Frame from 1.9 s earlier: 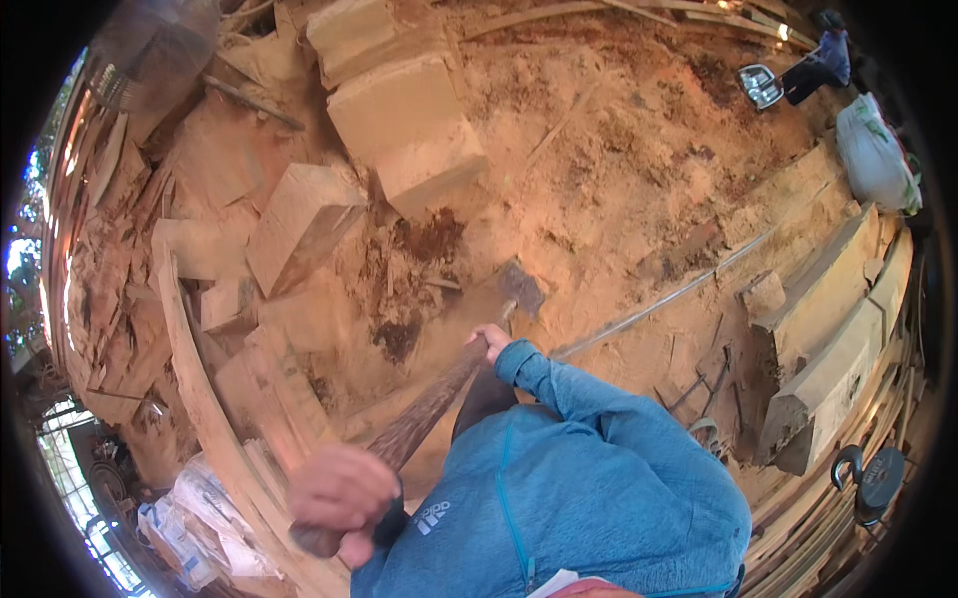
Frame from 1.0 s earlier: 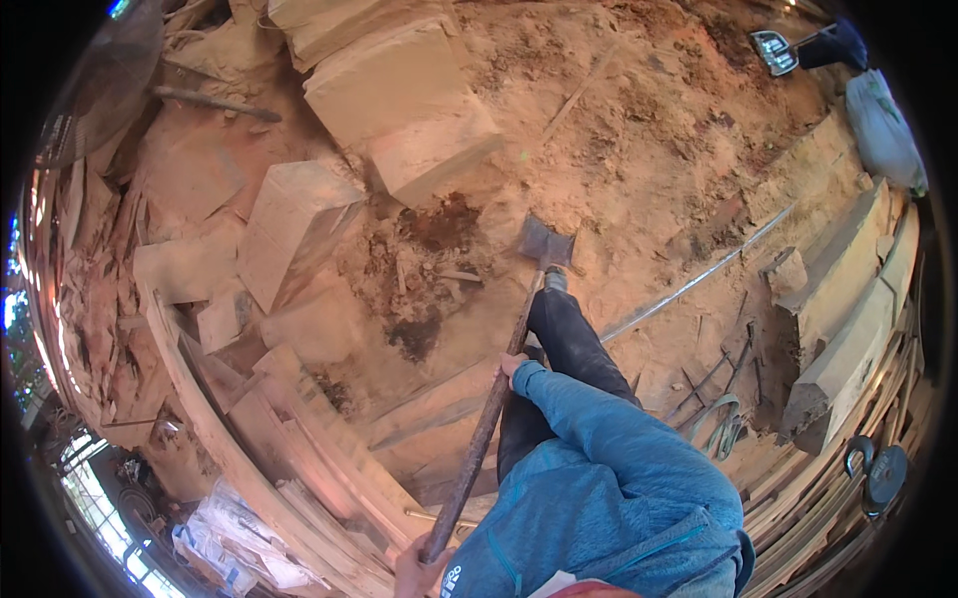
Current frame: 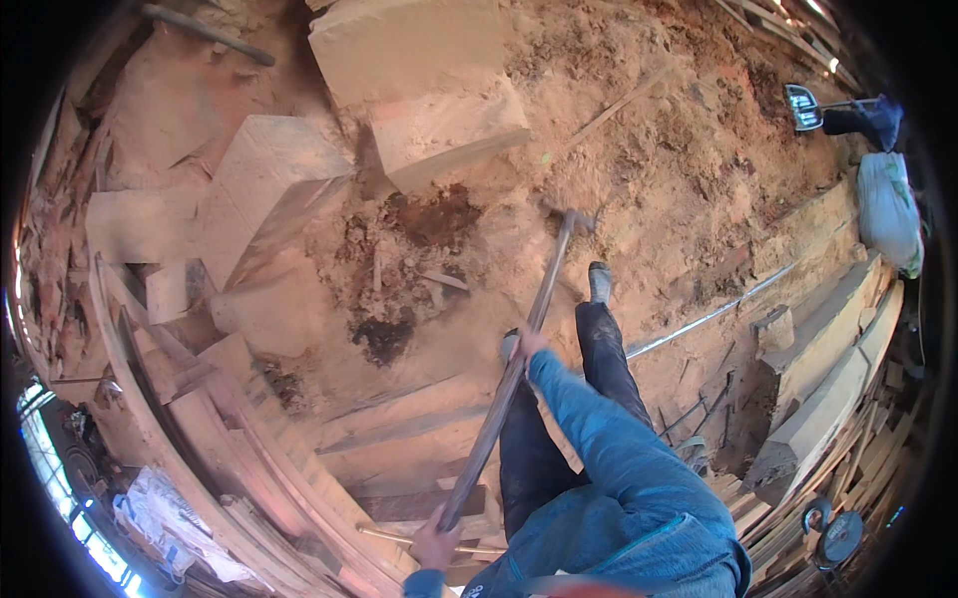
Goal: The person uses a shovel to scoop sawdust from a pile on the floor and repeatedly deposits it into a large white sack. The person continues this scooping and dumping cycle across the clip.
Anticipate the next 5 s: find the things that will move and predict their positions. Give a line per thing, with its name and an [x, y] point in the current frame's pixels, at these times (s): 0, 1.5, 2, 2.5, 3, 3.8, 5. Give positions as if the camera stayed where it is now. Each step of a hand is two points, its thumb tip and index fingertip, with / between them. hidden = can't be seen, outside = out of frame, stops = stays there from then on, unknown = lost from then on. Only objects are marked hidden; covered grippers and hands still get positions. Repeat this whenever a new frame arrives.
long-handled shovel: [518, 363] [610, 298] [627, 265] [640, 274] [658, 291] [564, 454] [282, 562]
left hand: [461, 523]/[444, 507] [562, 520]/[550, 519] [593, 450]/[585, 447] [593, 486]/[581, 478] [607, 523]/[588, 517] [549, 582]/[533, 580] outside
right hand: [520, 325]/[520, 333] [599, 265]/[606, 269] [616, 209]/[623, 212] [629, 225]/[636, 228] [642, 230]/[651, 234] [551, 278]/[564, 282] [226, 492]/[231, 498]

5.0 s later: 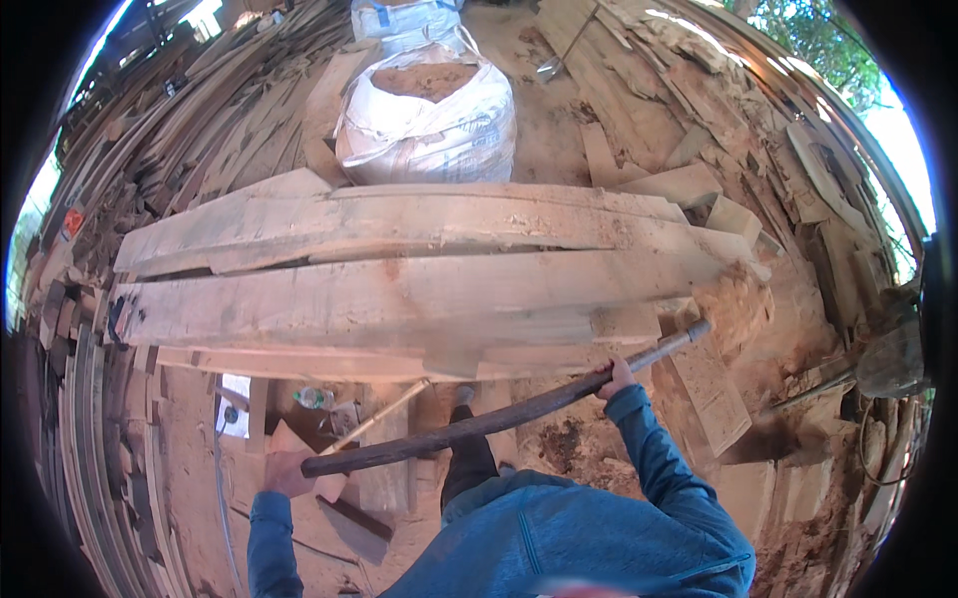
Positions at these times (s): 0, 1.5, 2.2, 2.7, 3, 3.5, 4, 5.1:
long-handled shovel: [551, 401] [475, 178] [624, 492] [606, 520] outside outside [619, 581] [626, 541]
left hand: [319, 474]/[310, 466] [396, 370]/[389, 363] [548, 437]/[557, 403] [689, 597]/outside [647, 586]/[653, 590] outside outside [622, 524]/[620, 510]
right hand: [610, 352]/[611, 362] [461, 178]/[459, 183] [640, 496]/[635, 501] [547, 562]/[538, 566] outside/[510, 595] outside outside [608, 522]/[605, 520]

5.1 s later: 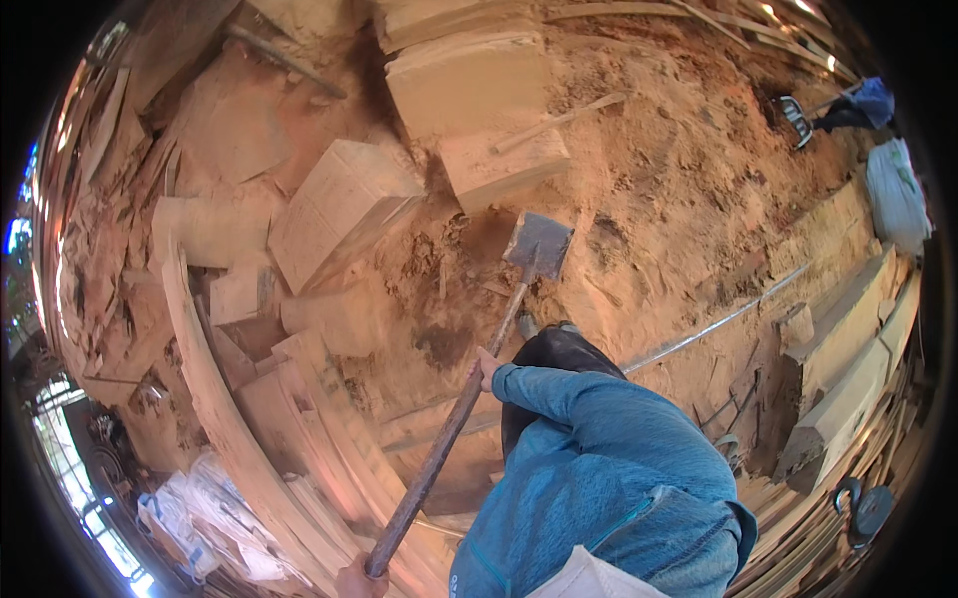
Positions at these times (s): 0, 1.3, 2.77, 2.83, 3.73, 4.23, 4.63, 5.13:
long-handled shovel: [476, 381] [529, 372] [589, 303] [589, 302] [583, 281] [597, 273] [624, 279] [609, 309]
left hand: [382, 568]/[374, 562] [461, 584]/[448, 574] [563, 471]/[553, 468] [564, 469]/[554, 465] [548, 446]/[537, 440] [537, 447]/[528, 439] [554, 460]/[542, 448] [548, 478]/[539, 466]
right hand: [480, 347]/[475, 360] [517, 379]/[514, 396] [580, 284]/[585, 296] [581, 280]/[586, 293] [576, 248]/[582, 256] [589, 244]/[595, 252] [618, 247]/[624, 254] [611, 230]/[620, 236]

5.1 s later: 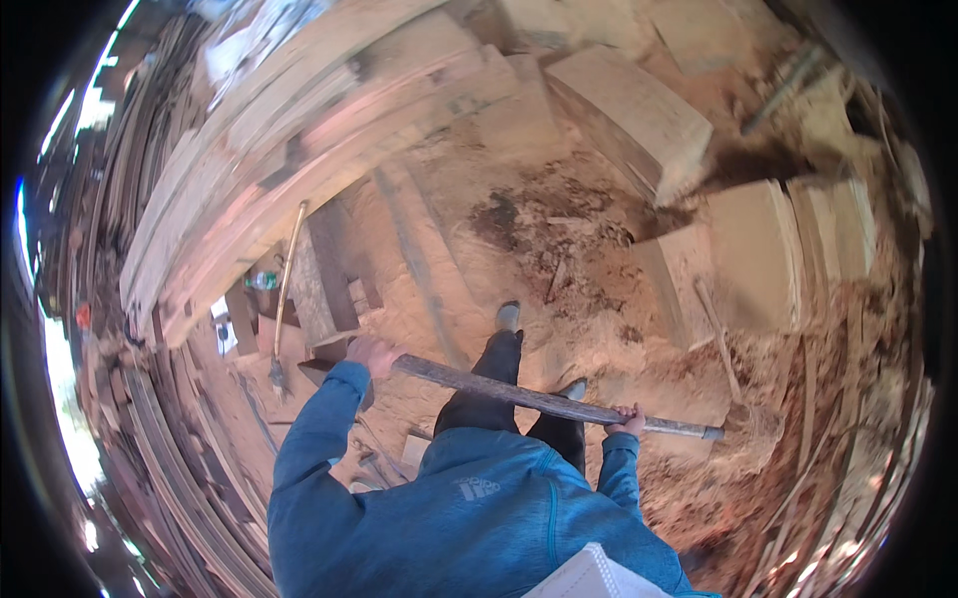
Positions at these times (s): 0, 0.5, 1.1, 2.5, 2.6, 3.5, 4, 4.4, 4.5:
long-handled shovel: [576, 410] [511, 335] [348, 173] [190, 75] [190, 72] [283, 74] [433, 226] [444, 258] [469, 279]
left hand: [389, 362]/[402, 350] [302, 336]/[309, 321] [211, 282]/[216, 270] [185, 133]/[191, 133] [192, 130]/[198, 129] [186, 212]/[186, 205] [242, 137]/[244, 131] [316, 87]/[324, 83] [371, 74]/[378, 72]
right hand: [639, 403]/[635, 412] [618, 304]/[615, 315] [471, 111]/[469, 119] [204, 58]/[208, 58] [204, 61]/[208, 61] [283, 47]/[281, 57] [488, 236]/[475, 240] [506, 312]/[493, 310] [517, 327]/[505, 322]

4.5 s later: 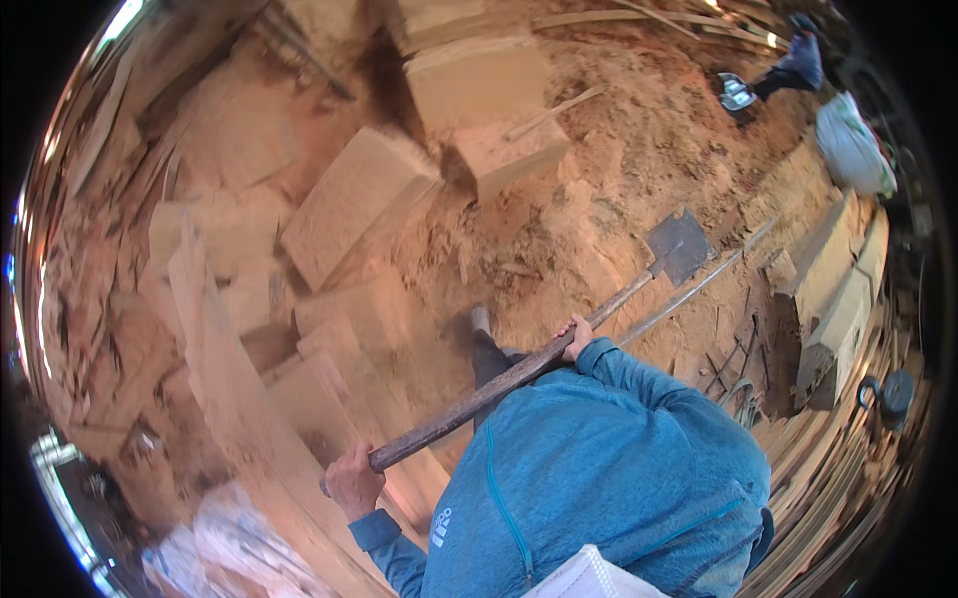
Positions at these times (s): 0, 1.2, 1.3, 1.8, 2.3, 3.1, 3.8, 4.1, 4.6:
long-handled shovel: [546, 356] [571, 243] [588, 238] [616, 228] [619, 224] [625, 209] [556, 273] [501, 346] [412, 468]
left hand: [370, 459]/[370, 453] [464, 334]/[451, 319] [516, 328]/[498, 317] [599, 314]/[582, 312] [591, 331]/[580, 333] [580, 344]/[571, 335] [516, 443]/[507, 435] [509, 523]/[497, 517] [520, 578]/[508, 579]
right hand: [571, 311]/[569, 322] [562, 238]/[560, 246] [572, 238]/[570, 247] [601, 231]/[603, 239] [610, 211]/[615, 217] [622, 186]/[626, 195] [556, 206]/[563, 214] [472, 244]/[483, 251] [335, 360]/[344, 362]

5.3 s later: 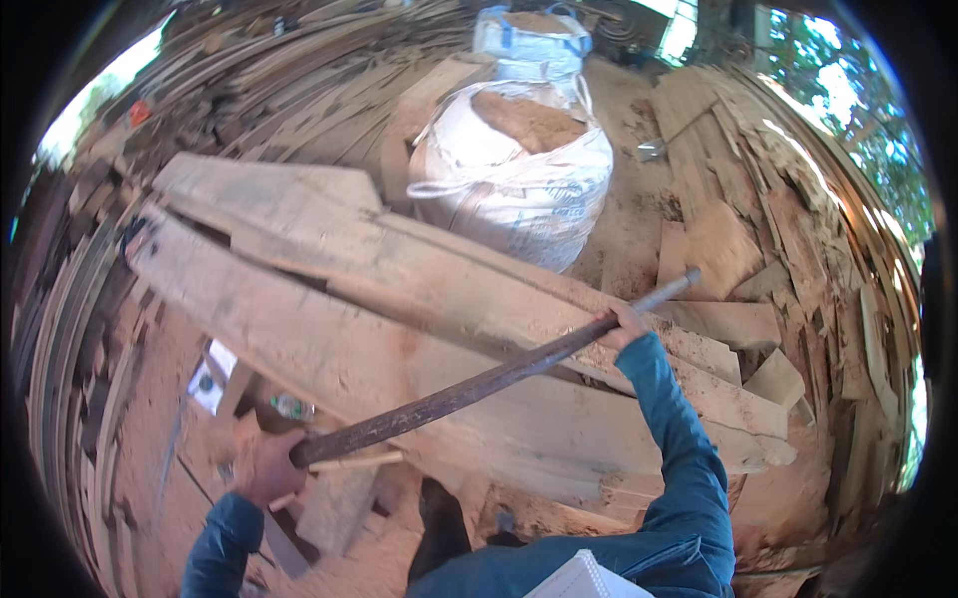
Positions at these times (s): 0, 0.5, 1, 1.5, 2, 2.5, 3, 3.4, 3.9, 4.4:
long-handled shovel: [554, 353] [509, 221] [576, 273] [660, 556] outside outside outside outside outside outside
left hand: [309, 462]/[312, 444] [445, 328]/[449, 325] [399, 433]/[403, 410] [416, 498]/[425, 492] [603, 543]/[613, 546] [665, 558]/[668, 563] [660, 590]/[663, 595] outside outside outside
right hand: [606, 300]/[608, 307] [525, 188]/[526, 195] [579, 260]/[577, 266] [670, 546]/[660, 553] outside outside outside outside outside outside

